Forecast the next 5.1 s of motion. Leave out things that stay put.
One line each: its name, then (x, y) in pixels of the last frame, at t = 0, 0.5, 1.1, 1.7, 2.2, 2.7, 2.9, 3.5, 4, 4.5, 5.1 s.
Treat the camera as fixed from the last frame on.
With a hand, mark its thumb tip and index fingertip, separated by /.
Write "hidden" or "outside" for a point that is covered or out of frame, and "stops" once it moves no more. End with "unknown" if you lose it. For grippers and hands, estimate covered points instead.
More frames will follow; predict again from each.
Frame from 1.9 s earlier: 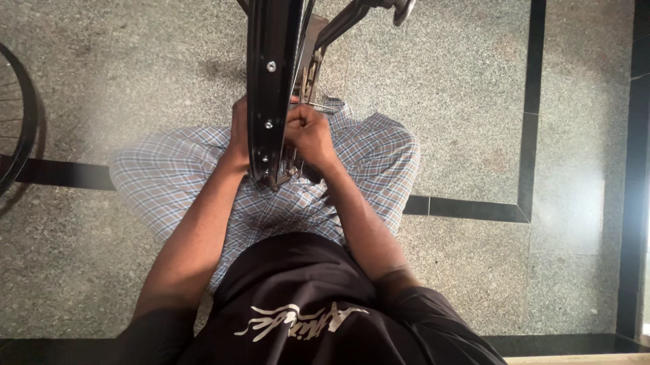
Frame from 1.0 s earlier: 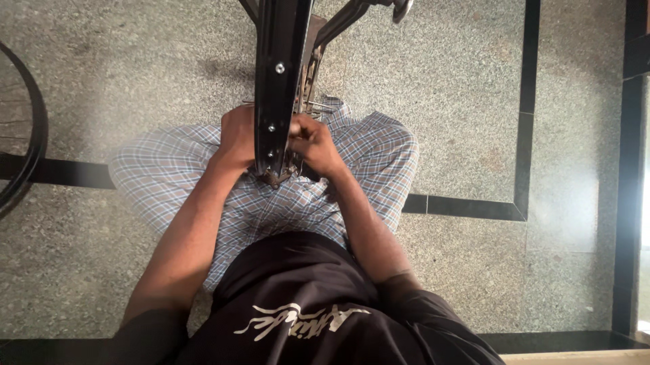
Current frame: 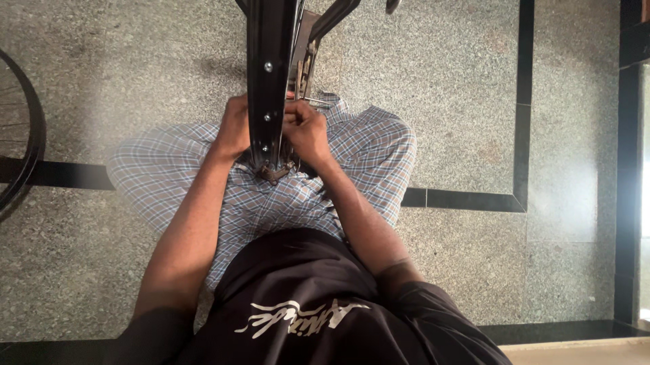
black spoked bicycle wheel: (270, 66) (275, 68) (286, 67) (287, 61) (274, 64) (279, 66) (288, 67) (306, 60) (325, 52) (337, 50) (333, 52)
round metal spoke wrench: hidden hidden hidden hidden (295, 107) (286, 120) (281, 126) (266, 148) (275, 136) (284, 133) (283, 121)
left hand: (266, 98)/(284, 98) (276, 119)/(277, 118) (252, 133)/(277, 128) (279, 105)/(273, 95) (279, 68)/(284, 74) (266, 97)/(278, 107) (278, 112)/(280, 110) (263, 139)/(268, 137) (290, 142)/(286, 129) (291, 135)/(275, 129) (295, 119)/(283, 102)
right hand: (279, 118)/(282, 109) (286, 143)/(286, 133) (271, 178)/(279, 168) (285, 129)/(284, 121) (300, 108)/(293, 90) (278, 108)/(280, 100) (291, 120)/(288, 110) (273, 173)/(280, 167) (283, 163)/(282, 155) (289, 162)/(288, 161) (286, 159)/(286, 149)

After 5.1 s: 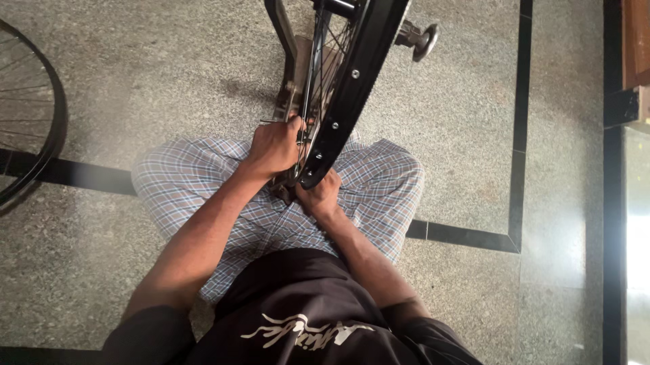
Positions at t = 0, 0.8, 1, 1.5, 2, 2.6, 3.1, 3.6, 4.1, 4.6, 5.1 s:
black spoked bicycle wheel: (347, 81) (316, 95) (303, 96) (309, 93) (301, 90) (312, 95) stops
round metal spoke wrench: (301, 140) hidden hidden hidden hidden (335, 138) hidden hidden hidden hidden hidden
left hand: (312, 139)/(303, 123) (303, 122)/(304, 112) (299, 105)/(298, 103) (293, 124)/(296, 121) (303, 123)/(301, 95) (303, 125)/(309, 116) (279, 66)/(271, 33) (307, 27)/(322, 22) (259, 142)/(265, 147) (272, 148)/(272, 147) (294, 169)/(294, 134)
right hand: (299, 176)/(301, 167) (307, 179)/(313, 179) (315, 161)/(316, 160) (301, 142)/(301, 141) (293, 143)/(296, 127) (339, 137)/(337, 126) (314, 127)/(315, 121) (319, 123)/(320, 123) (317, 120)/(318, 117) stops

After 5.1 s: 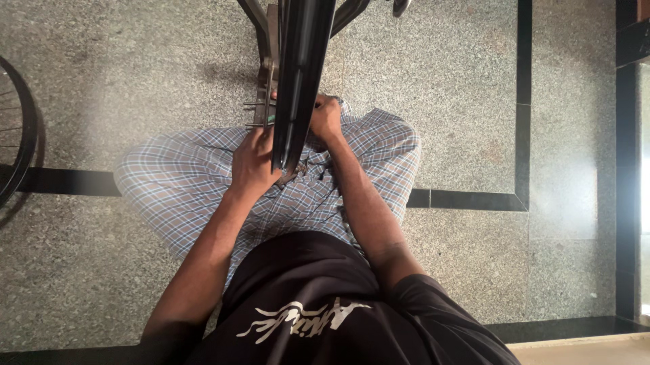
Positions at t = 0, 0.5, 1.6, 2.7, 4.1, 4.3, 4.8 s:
black spoked bicycle wheel: (301, 76) (300, 75) (298, 74) (295, 76) (262, 77) (257, 79) (271, 85)
left hand: (284, 158)/(279, 122) (283, 155)/(276, 120) (280, 158)/(274, 120) (275, 171)/(268, 169) (267, 128)/(262, 128) (269, 114)/(271, 107) (287, 120)/(290, 107)
right hand: (302, 102)/(305, 100) (303, 102)/(306, 102) (301, 102)/(304, 100) (302, 103)/(305, 101) (300, 113)/(301, 100) (284, 115)/(285, 105) (281, 124)/(284, 119)

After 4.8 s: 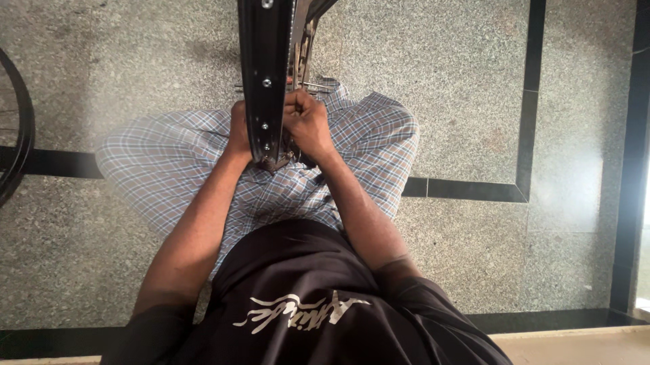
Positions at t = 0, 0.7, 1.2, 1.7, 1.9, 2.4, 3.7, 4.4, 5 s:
black spoked bicycle wheel: (267, 71) (276, 71) (268, 71) (270, 70) (276, 70) (285, 60) (257, 69) (273, 71) (306, 30)
left hand: (282, 108)/(285, 94) (279, 107)/(280, 106) (271, 117)/(280, 113) (281, 127)/(281, 114) (291, 124)/(278, 121) (264, 141)/(279, 131) (280, 71)/(281, 72) (278, 103)/(279, 101) (247, 164)/(259, 136)
right hand: (277, 112)/(280, 107) (279, 111)/(278, 106) (289, 122)/(282, 116) (284, 144)/(284, 126) (284, 140)/(285, 134) (278, 181)/(281, 169) (284, 102)/(280, 94) (302, 105)/(295, 99) (271, 122)/(263, 92)

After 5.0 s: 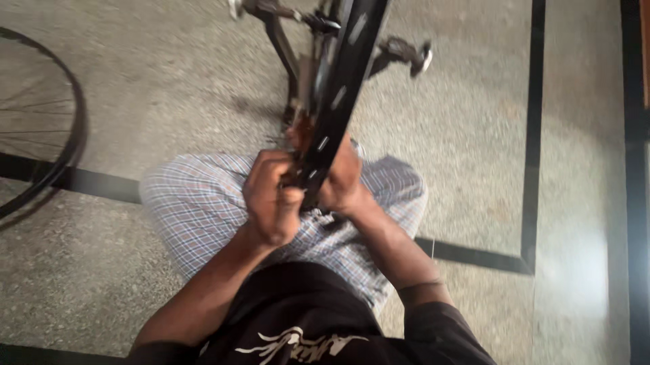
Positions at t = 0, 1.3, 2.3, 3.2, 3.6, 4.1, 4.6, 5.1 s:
black spoked bicycle wheel: (337, 96) (359, 52) (356, 84) (362, 80) (373, 72) (367, 74) (360, 76) (368, 80)
left hand: (287, 188)/(293, 170) (312, 186)/(307, 144) (319, 168)/(301, 120) (329, 171)/(314, 126) (335, 177)/(321, 133) (331, 174)/(316, 133) (333, 156)/(325, 109) (301, 170)/(311, 113)
right hand: (302, 161)/(298, 138) (353, 121)/(356, 110) (368, 132)/(339, 104) (351, 160)/(346, 131) (334, 153)/(351, 130) (362, 148)/(341, 113) (366, 108)/(346, 95) (351, 166)/(353, 128)

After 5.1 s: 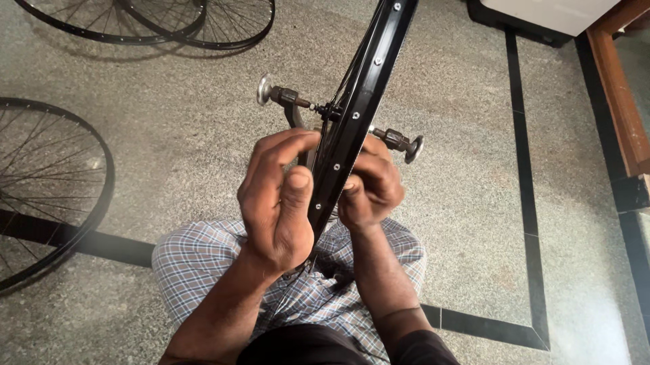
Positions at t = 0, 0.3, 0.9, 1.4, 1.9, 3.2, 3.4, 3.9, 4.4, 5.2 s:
black spoked bicycle wheel: (353, 116) (353, 116) (353, 115) (349, 112) (348, 116) (351, 111) (349, 114) (342, 144) (336, 169) (313, 183)
round metal spoke wrench: hidden hidden (359, 163) hidden hidden hidden hidden (372, 170) (356, 193) (342, 212)
left hand: (305, 171)/(313, 137) (318, 183)/(311, 148) (309, 178)/(323, 159) (328, 181)/(317, 146) (322, 182)/(309, 144) (326, 181)/(315, 147) (324, 179)/(316, 143) unknown
right hand: (344, 183)/(345, 155) (361, 148)/(353, 125) (367, 161)/(360, 146) (327, 193)/(335, 176) (335, 165)/(320, 168) (345, 138)/(326, 141) (344, 139)/(328, 145) (385, 177)/(377, 169) (365, 193)/(360, 191) (347, 212)/(345, 210)

